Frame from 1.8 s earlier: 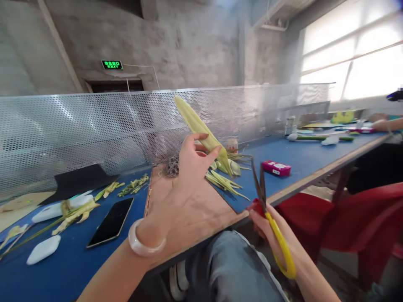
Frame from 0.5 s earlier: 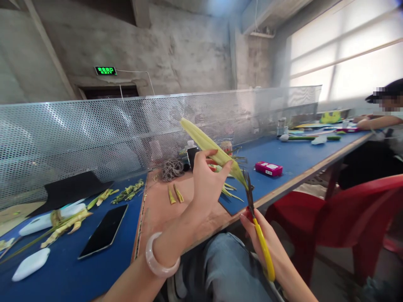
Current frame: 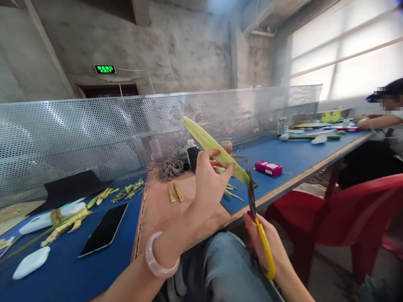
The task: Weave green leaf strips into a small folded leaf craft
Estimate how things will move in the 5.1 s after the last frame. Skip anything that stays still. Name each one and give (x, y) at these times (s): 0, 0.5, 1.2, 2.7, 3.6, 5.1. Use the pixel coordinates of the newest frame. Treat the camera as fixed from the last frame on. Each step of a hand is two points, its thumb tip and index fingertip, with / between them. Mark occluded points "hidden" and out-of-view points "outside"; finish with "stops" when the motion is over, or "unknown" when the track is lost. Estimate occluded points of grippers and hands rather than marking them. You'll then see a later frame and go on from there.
long pale green corn husk leaf: (215, 149) (221, 150) (232, 155) (240, 160) (225, 150) (219, 144)
scissors with yellow and red handles: (254, 217) (255, 218) (257, 215) (260, 217) (258, 224) (258, 225)
left hand: (232, 164)/(220, 154) (235, 169)/(227, 155) (239, 176)/(241, 159) (243, 184)/(248, 162) (233, 172)/(231, 146) (230, 170)/(226, 140)
right hand: (242, 216)/(243, 225) (243, 218)/(247, 229) (243, 217)/(248, 228) (248, 215)/(254, 231) (243, 224)/(248, 233) (245, 224)/(249, 237)

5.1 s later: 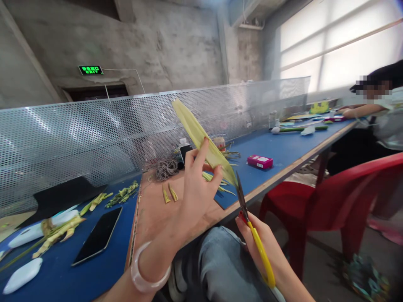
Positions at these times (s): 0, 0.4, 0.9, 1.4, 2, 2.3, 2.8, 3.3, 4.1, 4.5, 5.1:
long pale green corn husk leaf: (204, 143) (205, 142) (208, 145) (207, 147) (209, 150) (210, 153) (211, 157) (211, 157) (217, 163) (211, 161) (216, 163)
left hand: (217, 168)/(210, 138) (219, 169)/(212, 138) (219, 170)/(214, 139) (219, 173)/(213, 140) (219, 173)/(213, 142) (219, 176)/(213, 143) (220, 180)/(216, 149) (220, 181)/(215, 147) (225, 185)/(221, 152) (219, 182)/(213, 149) (224, 186)/(220, 153)
right hand: (235, 219)/(239, 231) (234, 220)/(238, 231) (235, 219)/(238, 229) (234, 218)/(238, 228) (234, 215)/(235, 225) (234, 215)/(236, 226) (232, 218)/(233, 225) (232, 220)/(237, 229) (235, 214)/(241, 229) (237, 214)/(239, 223) (233, 216)/(230, 220)

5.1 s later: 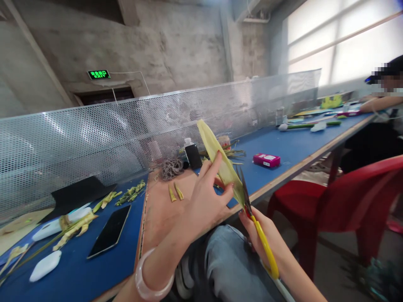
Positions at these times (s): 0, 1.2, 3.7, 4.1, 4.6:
long pale green corn husk leaf: (221, 162) (220, 176) (192, 117) stops
scissors with yellow and red handles: (251, 215) (252, 184) (231, 167) (232, 170) (232, 171)
left hand: (229, 185)/(224, 151) (224, 195)/(221, 167) (206, 127)/(187, 111) stops
right hand: (239, 214)/(236, 218) (226, 195)/(233, 191) (223, 168)/(225, 180) (224, 171)/(226, 182) (224, 173)/(226, 183)

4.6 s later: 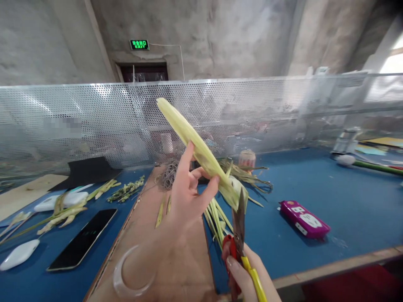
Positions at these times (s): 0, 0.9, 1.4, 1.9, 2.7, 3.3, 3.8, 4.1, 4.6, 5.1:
long pale green corn husk leaf: (199, 149) (196, 145) (200, 147) (202, 150) (171, 202) hidden hidden hidden hidden hidden
scissors with yellow and red handles: (241, 251) (238, 253) (240, 257) (238, 263) outside hidden hidden hidden hidden outside
left hand: (220, 178)/(194, 141) (222, 181)/(196, 144) (224, 184)/(199, 143) (218, 187)/(201, 142) (193, 252)/(168, 186) unknown
right hand: (226, 253)/(224, 263) (224, 255)/(222, 267) (225, 254)/(225, 270) (221, 259)/(225, 281) outside unknown

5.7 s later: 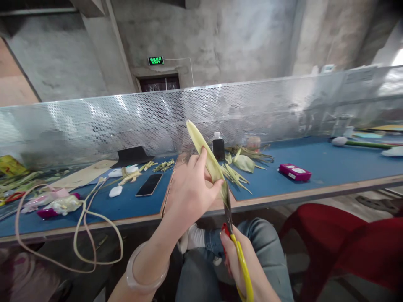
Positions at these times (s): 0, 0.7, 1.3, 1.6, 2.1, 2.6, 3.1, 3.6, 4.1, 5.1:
long pale green corn husk leaf: (208, 158) (215, 156) (204, 163) (207, 162) (210, 163) (211, 170) (210, 173) (209, 174) (210, 172) (218, 180)
left hand: (220, 180)/(209, 146) (218, 183)/(220, 169) (214, 182)/(217, 174) (217, 185)/(219, 175) (219, 190)/(221, 176) (222, 194)/(223, 172) (221, 196)/(220, 180) (218, 197)/(216, 179) (219, 199)/(219, 177) (227, 210)/(227, 185)

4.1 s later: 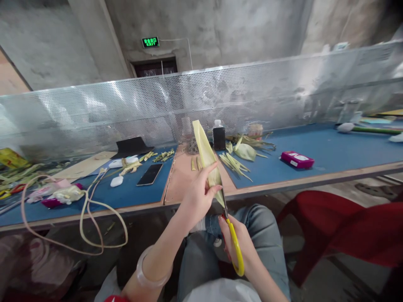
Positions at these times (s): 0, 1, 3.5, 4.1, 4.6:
long pale green corn husk leaf: (208, 160) (217, 168) (203, 175) (199, 177) (200, 177)
scissors with yellow and red handles: (227, 217) (232, 217) hidden (271, 160) (269, 165)
left hand: (218, 186)/(218, 165) (226, 197)/(226, 173) (209, 187)/(208, 172) (203, 185)/(198, 166) (203, 186)/(194, 167)

